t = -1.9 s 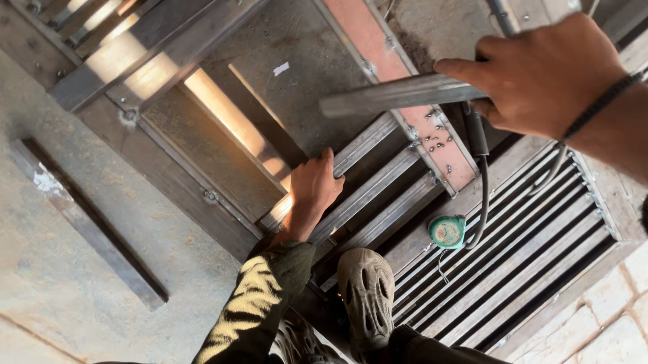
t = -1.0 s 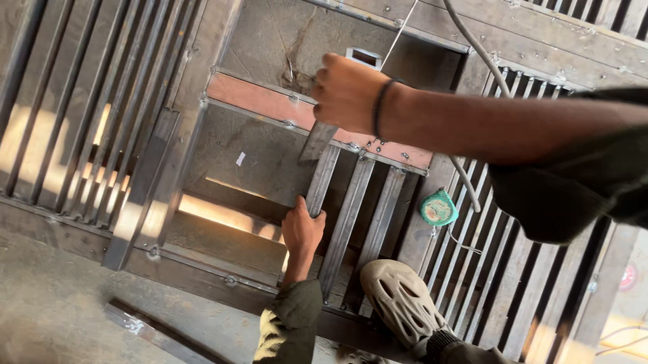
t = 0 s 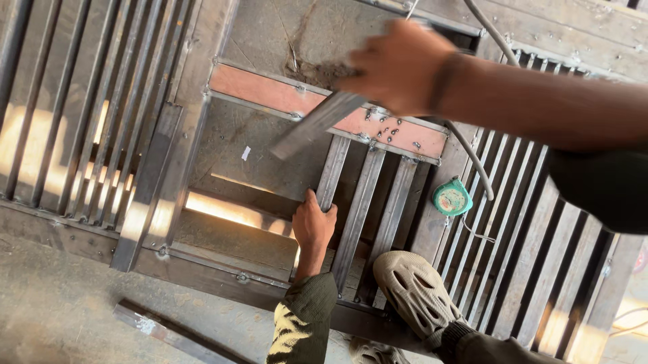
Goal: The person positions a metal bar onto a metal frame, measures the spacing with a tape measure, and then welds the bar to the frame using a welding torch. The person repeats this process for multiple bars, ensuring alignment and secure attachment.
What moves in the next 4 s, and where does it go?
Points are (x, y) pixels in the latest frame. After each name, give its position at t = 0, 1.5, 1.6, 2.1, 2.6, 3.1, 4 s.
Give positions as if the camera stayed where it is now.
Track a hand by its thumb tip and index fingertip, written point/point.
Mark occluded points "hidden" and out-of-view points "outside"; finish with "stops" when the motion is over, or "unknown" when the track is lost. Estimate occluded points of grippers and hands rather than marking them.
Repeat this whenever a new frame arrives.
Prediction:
short square steel tube: (339, 106) (342, 98) (329, 99) (346, 99) (407, 128) (413, 130) (419, 131)
green and white tape measure: (452, 198) (452, 198) (452, 198) (452, 198) (452, 198) (454, 203) (417, 204)
left hand: (333, 204)/(310, 192) (332, 206)/(313, 196) (333, 207)/(311, 194) (334, 208)/(314, 199) (335, 208)/(309, 195) (461, 224)/(451, 173) (388, 192)/(387, 197)
right hand: (381, 94)/(355, 80) (355, 101)/(356, 91) (350, 99)/(345, 90) (392, 89)/(360, 69) (446, 158)/(450, 128) (467, 174)/(478, 163) (411, 216)/(414, 200)

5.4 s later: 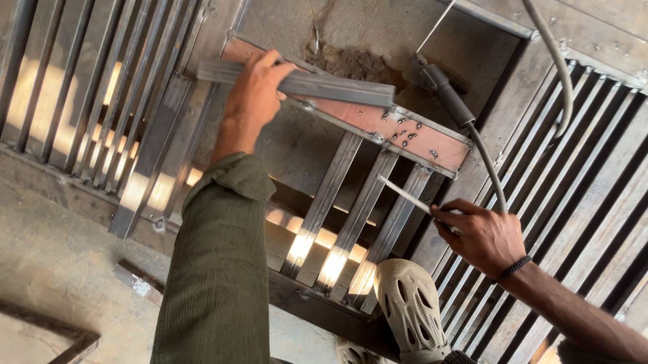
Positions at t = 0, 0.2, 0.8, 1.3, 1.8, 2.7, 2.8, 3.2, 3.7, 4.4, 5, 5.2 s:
short square steel tube: (296, 83) (290, 78) (290, 78) (290, 78) (290, 78) (290, 78) (290, 78) (290, 78) (290, 78) (322, 107) (351, 110) (346, 111)
green and white tape measure: (456, 220) (445, 197) (431, 181) (434, 179) (432, 179) (441, 187) (447, 197) (458, 218) (455, 225) stops
left hand: (280, 92)/(295, 68) (291, 93)/(300, 56) (331, 214)/(315, 182) (330, 213)/(313, 182) (331, 214)/(314, 182) (331, 207)/(318, 182) (331, 207)/(317, 181) (332, 206)/(317, 180) (339, 199)/(318, 180) (340, 197)/(318, 180) (341, 202)/(319, 183) (340, 202)/(317, 182)
right hand: (445, 225)/(439, 215) (435, 204)/(427, 191) (424, 188)/(420, 173) (427, 184)/(419, 168) (424, 189)/(416, 174) (430, 194)/(424, 179) (431, 207)/(424, 190) (448, 200)/(453, 198) (380, 119)/(381, 90) (352, 115)/(356, 104) (360, 113)/(336, 105) (365, 118)/(342, 113)

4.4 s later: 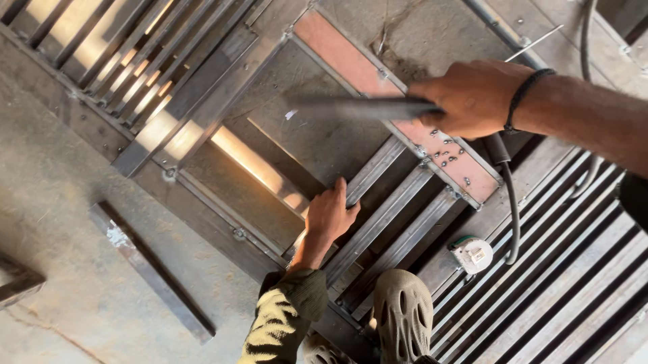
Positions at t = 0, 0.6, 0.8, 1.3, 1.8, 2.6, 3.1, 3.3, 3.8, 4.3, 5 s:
short square steel tube: (395, 107) (428, 119) (421, 118) (448, 130) (419, 114) (425, 131) stops
green and white tape measure: (472, 254) (472, 254) (472, 254) (472, 254) (472, 254) (449, 256) (427, 269) (451, 271) (447, 250) (448, 244) (465, 207)
left hand: (357, 201)/(339, 179) (356, 206)/(338, 182) (355, 206)/(337, 180) (354, 208)/(337, 185) (354, 208)/(336, 189) (440, 245)/(429, 255) (385, 230)/(377, 235) (337, 186)/(337, 195) (345, 181)/(337, 185) (341, 170)/(336, 176) (366, 203)/(346, 168)
right hand: (424, 123)/(426, 115) (441, 124)/(411, 110) (443, 130)/(413, 119) (467, 139)/(441, 125) (455, 169)/(454, 138) (439, 270)/(460, 237) (409, 282)/(420, 257) (429, 268)/(427, 253) (429, 254)/(419, 238) (438, 247)/(425, 237) (454, 210)/(446, 198)

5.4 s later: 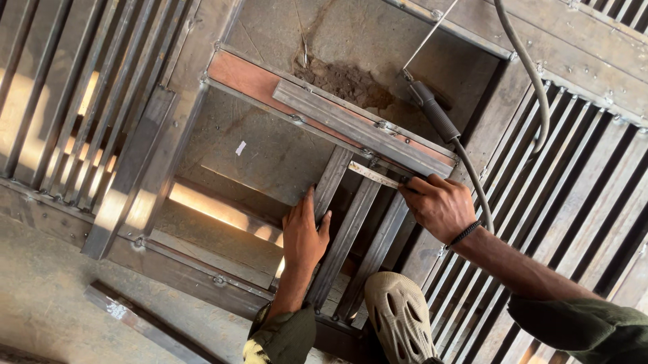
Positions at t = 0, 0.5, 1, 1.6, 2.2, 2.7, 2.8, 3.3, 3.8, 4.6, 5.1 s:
short square steel tube: (362, 129) (362, 129) (362, 129) (362, 129) (354, 122) (362, 154) (351, 146) (338, 133) (349, 137) (355, 135) (361, 128)
green and white tape measure: (417, 191) (418, 191) (418, 190) (405, 220) (285, 220) (294, 222) (294, 222) (294, 224) (299, 222) stops
left hand: (327, 214)/(309, 189) (327, 214)/(309, 190) (327, 215)/(310, 190) (364, 229)/(365, 214) (295, 216)/(292, 207) (307, 216)/(302, 211) stops
right hand: (411, 195)/(402, 185) (412, 199)/(402, 185) (414, 199)/(403, 186) (387, 220)/(383, 213) (385, 158)/(401, 131) (372, 159)/(386, 152) (366, 153)/(384, 144) (350, 136)/(370, 127) (363, 141)/(376, 128) (356, 128)/(383, 128) (366, 123)/(386, 122)

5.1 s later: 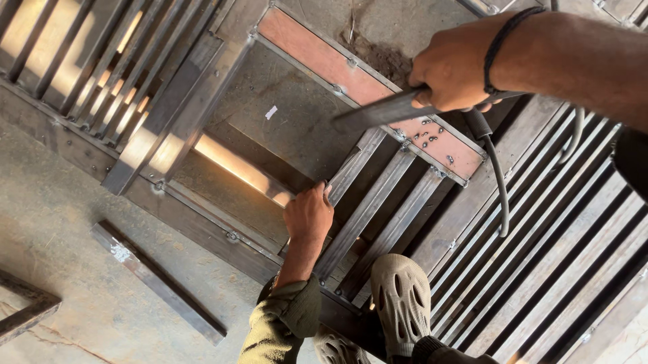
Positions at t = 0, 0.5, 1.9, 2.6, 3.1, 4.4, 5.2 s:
short square steel tube: (415, 101) (434, 94) (409, 102) (423, 102) (465, 193) (461, 170) (461, 170)
green and white tape measure: (324, 196) (321, 196) (322, 191) (320, 189) (384, 235) (440, 192) (437, 193)
left hand: (328, 188)/(322, 186) (334, 168)/(326, 180) (349, 169)/(331, 162) (342, 155)/(330, 161) (377, 201)/(389, 205) (358, 158)/(339, 143) (354, 182)/(343, 155)
right hand: (418, 99)/(435, 103) (446, 93)/(454, 91) (415, 102)/(441, 97) (451, 150)/(454, 100) (465, 246)/(494, 217) (427, 197)/(428, 185) (424, 197)/(423, 187)

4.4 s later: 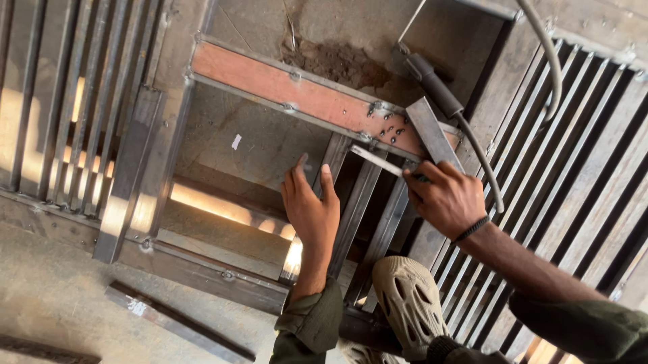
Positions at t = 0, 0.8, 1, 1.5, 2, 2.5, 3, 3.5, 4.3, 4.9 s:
short square steel tube: (443, 152) (443, 152) (443, 152) (443, 152) (443, 152) (443, 152) (455, 169) (349, 130) (326, 119) (327, 116)
green and white tape measure: (422, 182) (419, 183) (419, 181) (420, 192) (449, 251) (432, 243) stops
left hand: (326, 170)/(305, 158) (334, 190)/(317, 165) (339, 191)/(314, 174) (336, 193)/(314, 170) (335, 192)/(325, 193) (338, 188)/(326, 187) (340, 187)/(329, 186) (341, 183)/(328, 181) stops
right hand: (412, 188)/(410, 175) (408, 189)/(405, 178) (410, 190)/(405, 177) (411, 198)/(407, 183) (430, 248)/(432, 232) (422, 229)/(422, 222) (457, 198)/(476, 165) (374, 143)/(358, 127) (348, 118)/(348, 106) (342, 117)/(328, 104)

